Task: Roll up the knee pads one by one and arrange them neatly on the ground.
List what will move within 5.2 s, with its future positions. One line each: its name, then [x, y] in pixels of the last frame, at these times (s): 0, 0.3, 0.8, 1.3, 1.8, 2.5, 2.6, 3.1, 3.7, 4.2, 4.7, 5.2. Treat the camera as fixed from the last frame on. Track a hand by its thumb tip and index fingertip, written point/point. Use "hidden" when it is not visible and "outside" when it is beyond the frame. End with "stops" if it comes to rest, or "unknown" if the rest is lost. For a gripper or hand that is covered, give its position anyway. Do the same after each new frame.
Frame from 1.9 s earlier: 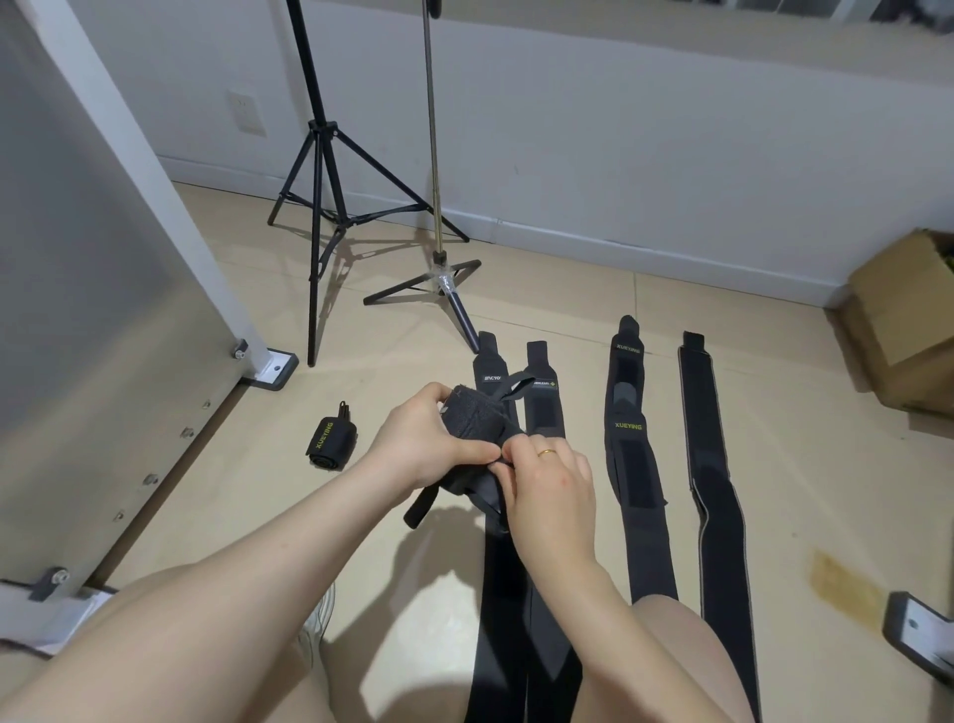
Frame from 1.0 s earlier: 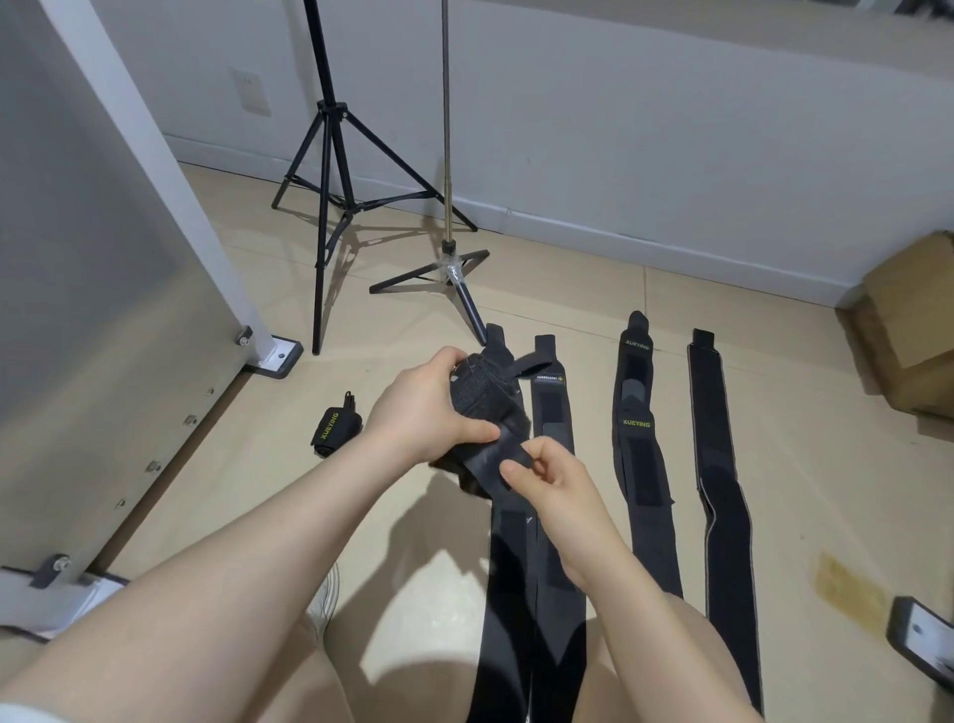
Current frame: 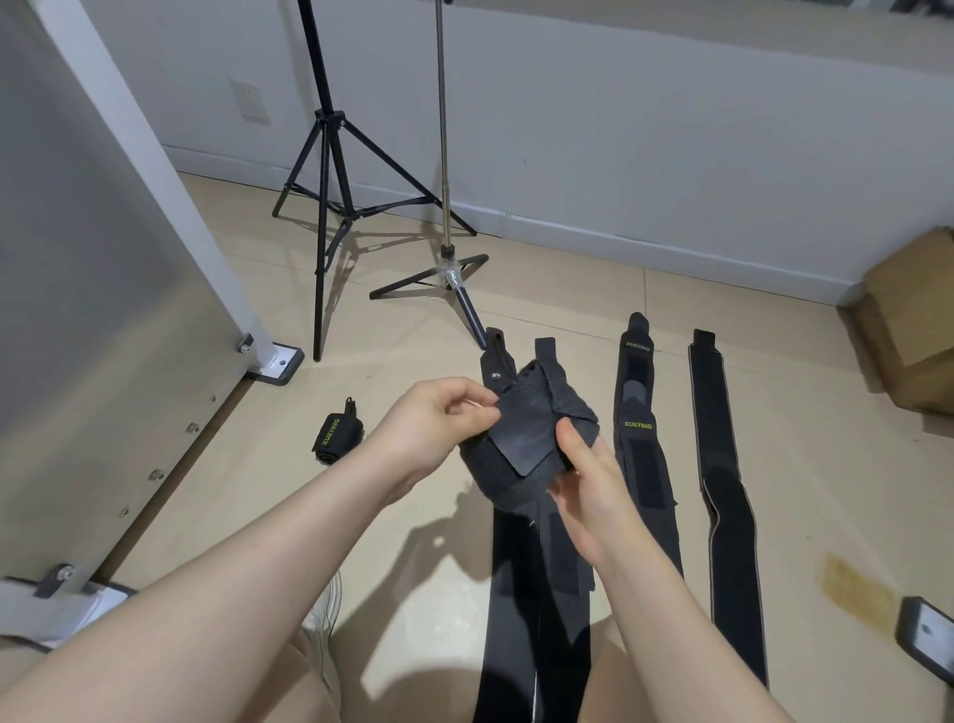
black XTEP knee wrap: [528, 432] [539, 449] [563, 430] [547, 455] [513, 428] [530, 413] [531, 407] [532, 405] [546, 415] [534, 433] [543, 430] [562, 434]
left hand: [496, 413]/[500, 408] [505, 427]/[507, 428] [541, 441]/[547, 438] [537, 428]/[523, 406] [518, 410]/[490, 395] [522, 414]/[498, 383] [523, 410]/[498, 377] [527, 398]/[506, 373] [531, 396]/[530, 368] [520, 410]/[521, 390] [531, 397]/[527, 399] [545, 430]/[539, 395]
right hand: [556, 423]/[540, 402] [581, 415]/[564, 399] [594, 404]/[576, 386] [557, 419]/[549, 393] [539, 445]/[532, 462] [557, 453]/[556, 449] [556, 449]/[559, 447] [579, 439]/[559, 428] [554, 436]/[571, 418] [581, 428]/[619, 357] [521, 466]/[545, 356] [578, 419]/[585, 380]

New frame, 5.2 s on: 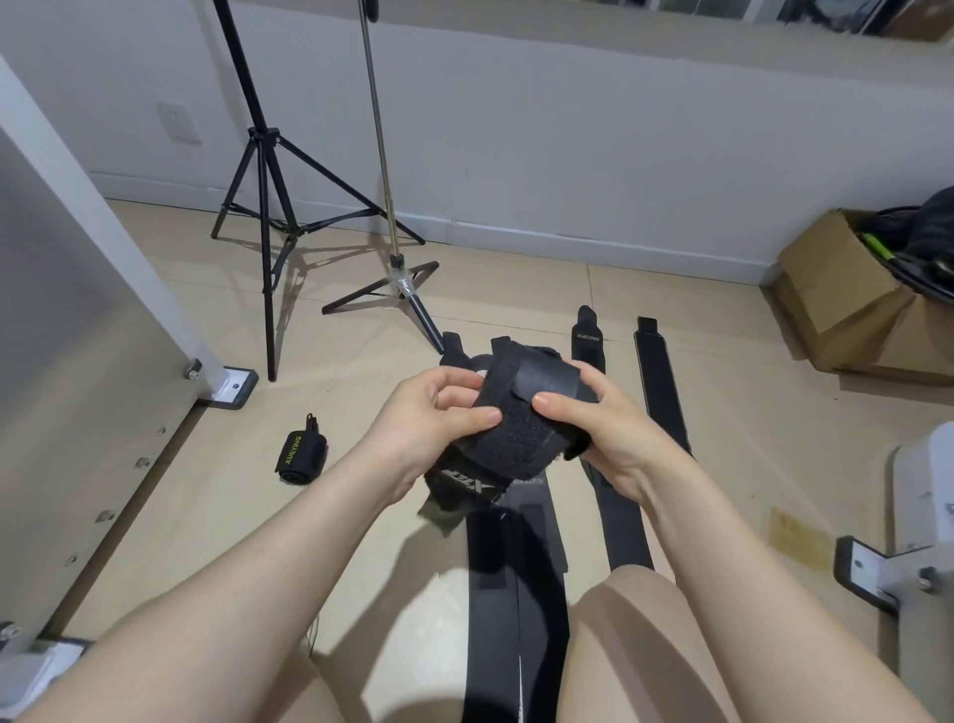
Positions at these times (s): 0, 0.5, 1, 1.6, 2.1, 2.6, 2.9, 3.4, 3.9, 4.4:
black XTEP knee wrap: [514, 417] [528, 410] [505, 436] [516, 415] [512, 405] [483, 388] [471, 377] [484, 383] [472, 388] [434, 363]
left hand: [498, 415]/[491, 384] [503, 413]/[463, 353] [513, 426]/[484, 411] [503, 408]/[491, 390] [513, 419]/[507, 379] [475, 391]/[469, 363] [492, 402]/[456, 354] [495, 400]/[469, 356] [476, 385]/[459, 366] [415, 333]/[420, 369]
right hand: [527, 401]/[531, 365] [537, 363]/[527, 392] [487, 458]/[507, 394] [534, 395]/[502, 408] [539, 385]/[515, 385] [498, 390]/[520, 407] [494, 405]/[499, 409] [518, 411]/[521, 401] [493, 382]/[505, 357] [445, 388]/[453, 328]

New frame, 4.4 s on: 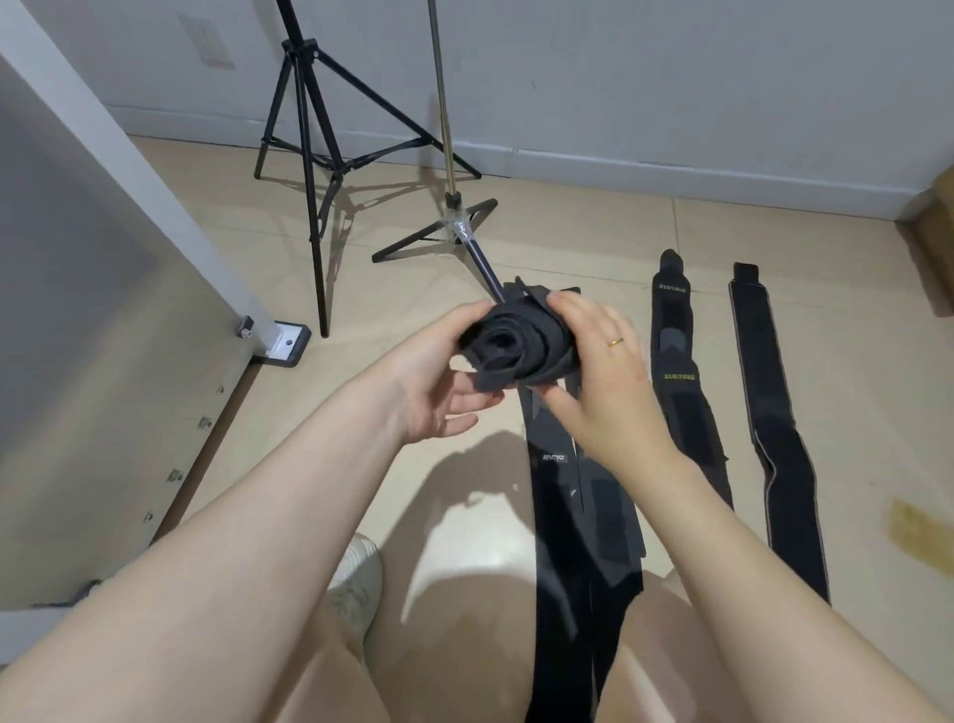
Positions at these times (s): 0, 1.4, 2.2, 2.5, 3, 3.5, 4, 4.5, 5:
black XTEP knee wrap: [519, 343] [390, 407] stops
black INCYO knee wrap: [556, 507] [556, 507] [547, 468] [505, 460] [520, 450] [513, 423] [529, 443] [532, 427] [544, 408]
left hand: [497, 306]/[503, 352] [357, 427]/[348, 390] [504, 492]/[541, 468] [492, 468]/[512, 436] [510, 430]/[519, 411] [495, 412]/[498, 383] [534, 429]/[541, 388] [514, 507]/[530, 488] [496, 502]/[519, 487]
right hand: [532, 375]/[545, 299] [381, 401]/[405, 400] [564, 496]/[577, 489] [510, 483]/[514, 481] [532, 448]/[533, 442] [512, 453]/[525, 425] [540, 511]/[551, 484] [533, 536]/[526, 496] [547, 549]/[545, 544]

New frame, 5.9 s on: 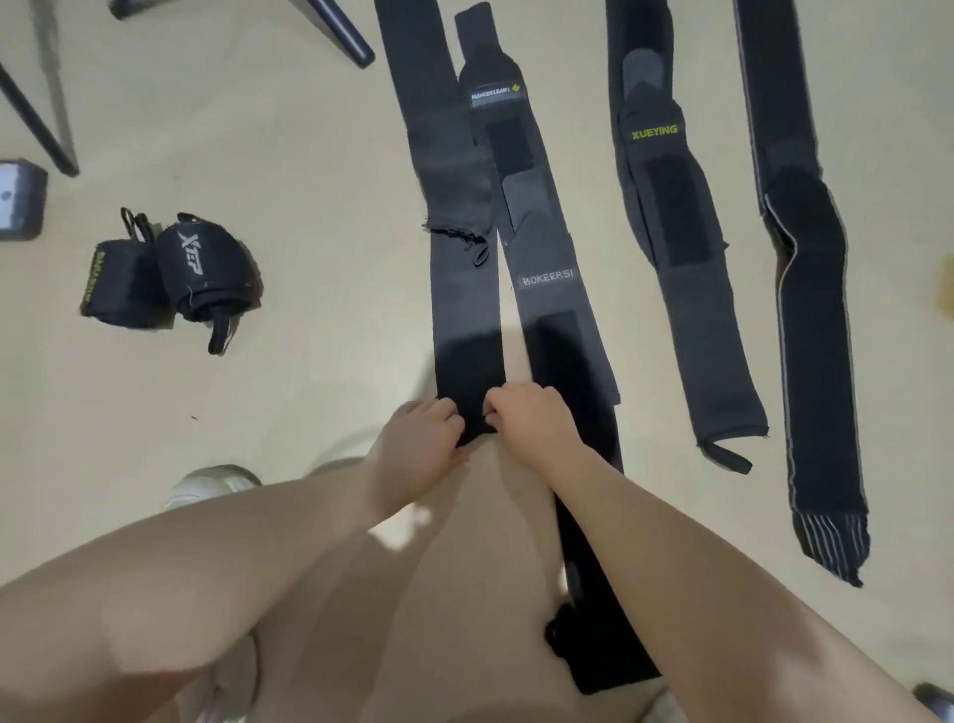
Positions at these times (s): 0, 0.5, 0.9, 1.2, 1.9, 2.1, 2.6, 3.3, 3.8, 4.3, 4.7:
black INCYO knee wrap: [459, 231] [462, 245] [456, 249] [457, 257] [453, 263] [455, 262] [462, 310] [461, 307] [460, 303] [459, 299] [467, 319]
left hand: [447, 471]/[441, 450] [446, 402]/[451, 405] [465, 415]/[447, 404] [465, 404]/[468, 395] [457, 391]/[453, 388] [451, 386]/[450, 380] [471, 431]/[467, 419] [465, 412]/[459, 411] [461, 381]/[459, 388] [453, 396]/[456, 389] [458, 403]/[463, 384]
right hand: [491, 402]/[485, 403] [509, 434]/[503, 418] [485, 387]/[483, 376] [492, 392]/[499, 385] [487, 386]/[494, 387] [499, 415]/[495, 398] [495, 421]/[504, 416] [497, 393]/[500, 386] [493, 383]/[494, 377] [488, 379]/[464, 350] [495, 443]/[489, 400]

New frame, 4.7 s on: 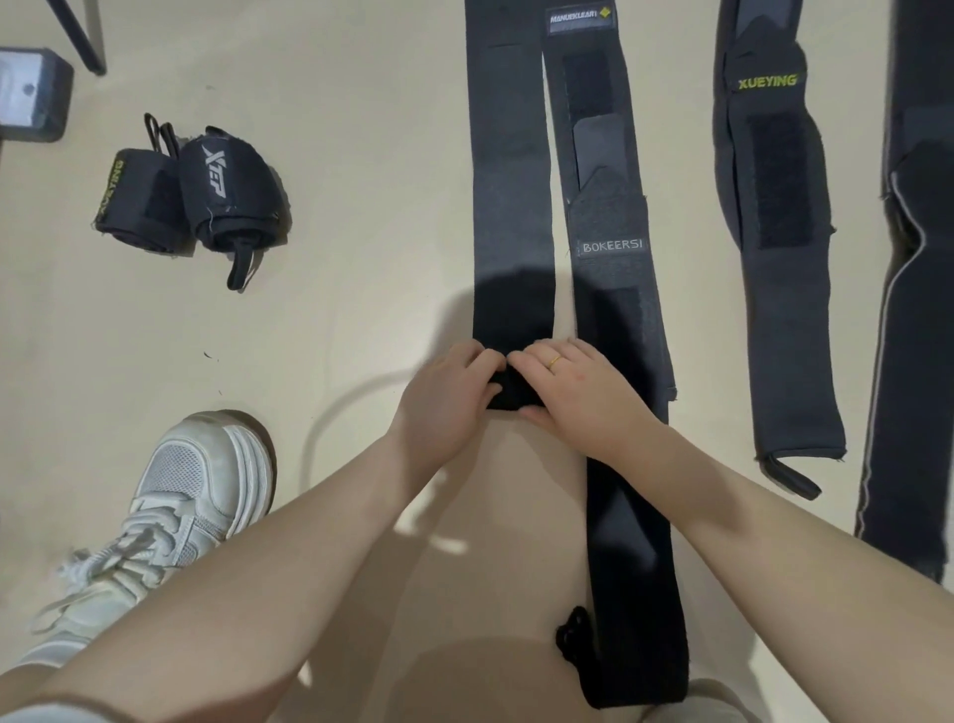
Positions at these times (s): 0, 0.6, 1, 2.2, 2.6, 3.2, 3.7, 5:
black INCYO knee wrap: [513, 283] [521, 275] [523, 282] [503, 269] [507, 272] [541, 282] [667, 119] hidden
left hand: [491, 376]/[499, 356] [498, 351]/[494, 321] [507, 339]/[495, 334] [489, 304]/[489, 288] [482, 319]/[490, 291] [527, 278]/[493, 255] [598, 91]/outside unknown
right hand: [526, 425]/[526, 378] [520, 328]/[519, 311] [542, 324]/[555, 313] [521, 358]/[525, 309] [520, 272]/[537, 252] [546, 289]/[584, 257] outside unknown

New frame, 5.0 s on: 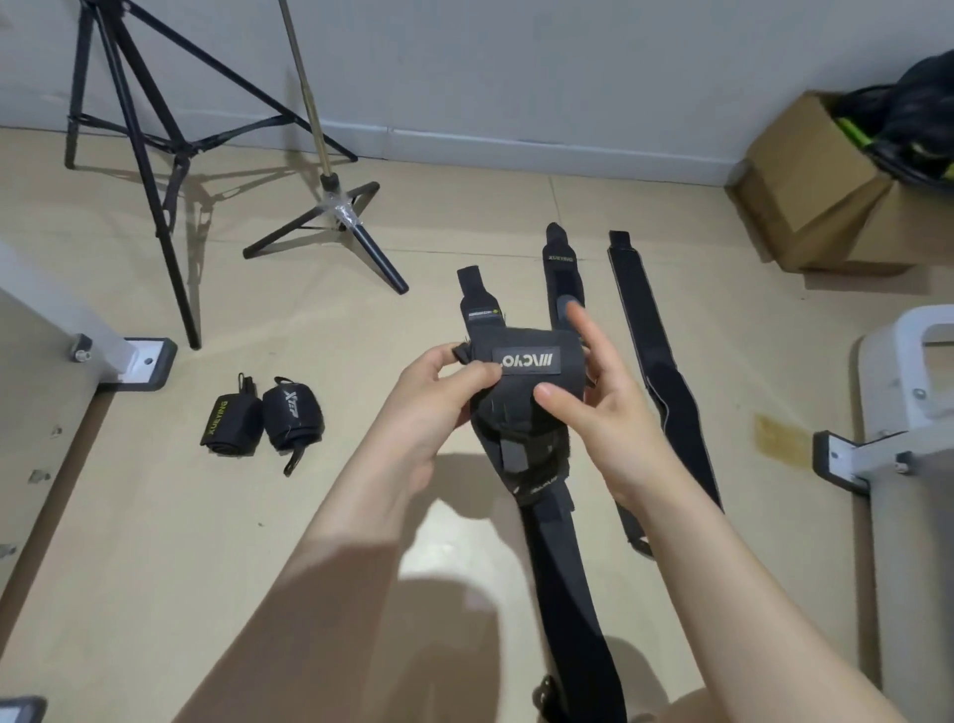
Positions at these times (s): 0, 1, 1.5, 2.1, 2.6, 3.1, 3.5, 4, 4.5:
black INCYO knee wrap: [522, 395] [533, 370] [537, 373] [531, 379] [538, 378] [550, 408] [551, 390] [564, 408] [584, 394]
left hand: [500, 369]/[495, 353] [531, 356]/[503, 342] [532, 363]/[502, 357] [519, 372]/[496, 358] [526, 368]/[506, 354] [520, 358]/[515, 366] [522, 374]/[510, 340] [562, 398]/[549, 367] [570, 412]/[556, 386]
right hand: [537, 392]/[558, 311] [560, 386]/[564, 366] [580, 368]/[589, 376] [570, 385]/[575, 398] [569, 380]/[586, 304] [542, 393]/[563, 333] [558, 407]/[563, 331] [567, 392]/[581, 328] [593, 357]/[589, 331]

